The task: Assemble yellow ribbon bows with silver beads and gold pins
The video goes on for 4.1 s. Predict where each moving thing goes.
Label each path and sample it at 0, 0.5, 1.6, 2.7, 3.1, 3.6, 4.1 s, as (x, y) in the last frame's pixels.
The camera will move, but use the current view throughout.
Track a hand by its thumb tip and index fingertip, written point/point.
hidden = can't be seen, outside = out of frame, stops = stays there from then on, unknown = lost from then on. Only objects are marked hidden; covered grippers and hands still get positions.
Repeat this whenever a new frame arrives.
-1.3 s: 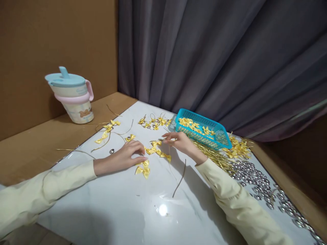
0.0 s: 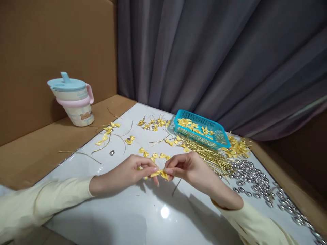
yellow ribbon bow: (159, 174) (239, 212) (238, 197) (243, 201) (246, 202) (245, 199) (241, 195)
threaded sewing needle: hidden hidden (248, 210) hidden hidden (240, 204) (235, 199)
left hand: (160, 167)/(159, 181) (238, 212)/(229, 214) (234, 195)/(227, 200) (239, 198)/(236, 207) (238, 197)/(238, 211) (239, 194)/(239, 207) (234, 194)/(237, 203)
right hand: (161, 170)/(169, 178) (252, 216)/(251, 227) (254, 218)/outside (244, 214)/(267, 244) (246, 214)/outside (246, 212)/(258, 240) (239, 206)/(246, 234)

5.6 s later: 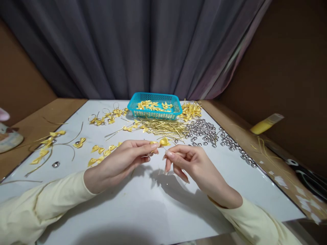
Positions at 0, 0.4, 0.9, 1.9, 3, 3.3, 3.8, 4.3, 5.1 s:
threaded sewing needle: (165, 150) (164, 150) (164, 151) (164, 151) (161, 148) (163, 144) (159, 146) (161, 147) (162, 145)
left hand: (162, 147)/(160, 154) (160, 148)/(159, 157) (160, 145)/(159, 154) (159, 147)/(157, 156) (157, 147)/(156, 156) (159, 144)/(160, 151) (157, 144)/(157, 153) (158, 147)/(160, 154) (154, 143)/(156, 152)
right hand: (165, 151)/(165, 165) (166, 153)/(168, 166) (165, 150)/(166, 160) (170, 155)/(177, 175) (163, 151)/(168, 171) (165, 146)/(165, 160) (162, 149)/(157, 158) (164, 150)/(165, 170) (165, 153)/(162, 166)

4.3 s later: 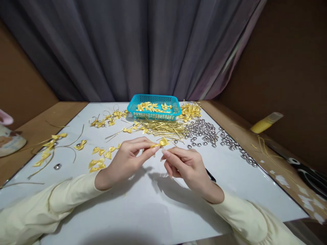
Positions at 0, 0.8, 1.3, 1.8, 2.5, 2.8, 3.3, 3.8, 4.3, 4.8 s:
yellow ribbon bow: (160, 143) (160, 140) (167, 143) (163, 153) (166, 167) (165, 169) (163, 165) stops
left hand: (158, 148)/(161, 155) (155, 145)/(157, 153) (159, 149)/(162, 139) (162, 154)/(162, 153) (163, 160)/(165, 161) (166, 165)/(171, 170) (163, 163)/(164, 170) (162, 161)/(165, 168) stops
right hand: (164, 151)/(165, 171) (165, 154)/(163, 167) (172, 153)/(170, 164) (164, 163)/(161, 165) (158, 154)/(163, 167) (157, 157)/(164, 173) (159, 151)/(172, 163) (156, 150)/(161, 168) (155, 151)/(162, 162) (155, 153)/(162, 166)

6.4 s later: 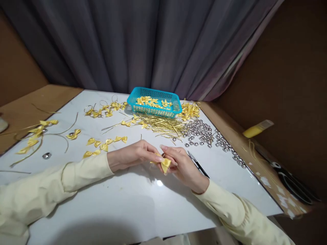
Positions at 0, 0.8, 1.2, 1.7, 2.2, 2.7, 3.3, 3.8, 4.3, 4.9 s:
yellow ribbon bow: (165, 165) (155, 183) (157, 188) (150, 202) (152, 181) (159, 167) (169, 162) (176, 147) stops
threaded sewing needle: hidden hidden hidden (188, 150) (192, 143) (195, 136) (196, 134) (181, 141) (181, 144) (177, 145)
left hand: (164, 161)/(164, 167) (154, 175)/(159, 185) (156, 180)/(160, 188) (152, 196)/(152, 192) (153, 177)/(151, 188) (158, 163)/(157, 172) (164, 165)/(168, 171) (174, 146)/(171, 149) (173, 149)/(179, 141) (171, 150)/(178, 144)
right hand: (161, 146)/(176, 163) (156, 173)/(159, 178) (157, 180)/(163, 187) (190, 149)/(186, 148) (231, 160)/(205, 160) (199, 128)/(200, 132) (198, 127)/(195, 132) (184, 144)/(183, 145) (184, 142)/(182, 145) (181, 143)/(180, 146)

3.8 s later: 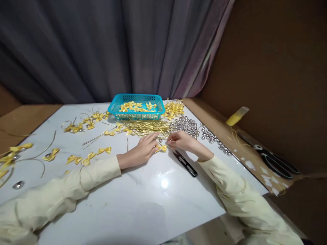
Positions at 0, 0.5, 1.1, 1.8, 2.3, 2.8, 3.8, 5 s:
yellow ribbon bow: (161, 148) (162, 150) (163, 150) (166, 148) (178, 138) (180, 157) stops
threaded sewing needle: (166, 142) (166, 145) (163, 146) (176, 139) (178, 134) (179, 130) (179, 142) (180, 143)
left hand: (159, 147)/(158, 151) (158, 151)/(164, 141) (157, 152)/(163, 145) (161, 148)/(166, 146) (168, 144)/(175, 135) (171, 156)/(177, 150) (172, 157)/(176, 151) (173, 156)/(179, 148)
right hand: (169, 144)/(168, 145) (169, 142)/(168, 145) (167, 143)/(166, 147) (179, 134)/(179, 137) (188, 126)/(193, 130) (179, 129)/(182, 133) (183, 143)/(184, 145) (185, 143)/(186, 146)

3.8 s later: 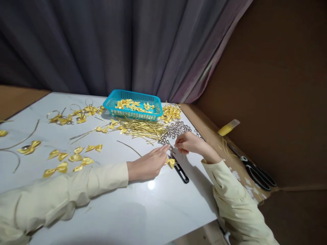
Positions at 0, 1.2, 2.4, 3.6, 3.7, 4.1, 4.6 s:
yellow ribbon bow: (170, 162) (171, 161) (163, 152) (145, 160) (145, 160) (142, 176) (140, 171)
threaded sewing needle: (173, 147) (174, 148) (195, 112) (149, 99) (147, 96) (150, 94) (159, 130)
silver teardrop bead: (171, 149) (173, 152) (170, 159) (136, 169) (136, 169) (130, 185) (127, 180)
left hand: (165, 161)/(169, 156) (166, 161)/(172, 153) (156, 154)/(164, 152) (138, 159)/(146, 157) (138, 161)/(147, 157) (141, 167)/(150, 173) (138, 161)/(138, 171)
right hand: (177, 148)/(178, 151) (179, 148)/(180, 152) (199, 110)/(202, 110) (159, 92)/(159, 98) (155, 90)/(155, 95) (156, 91)/(156, 92) (163, 136)/(162, 131)

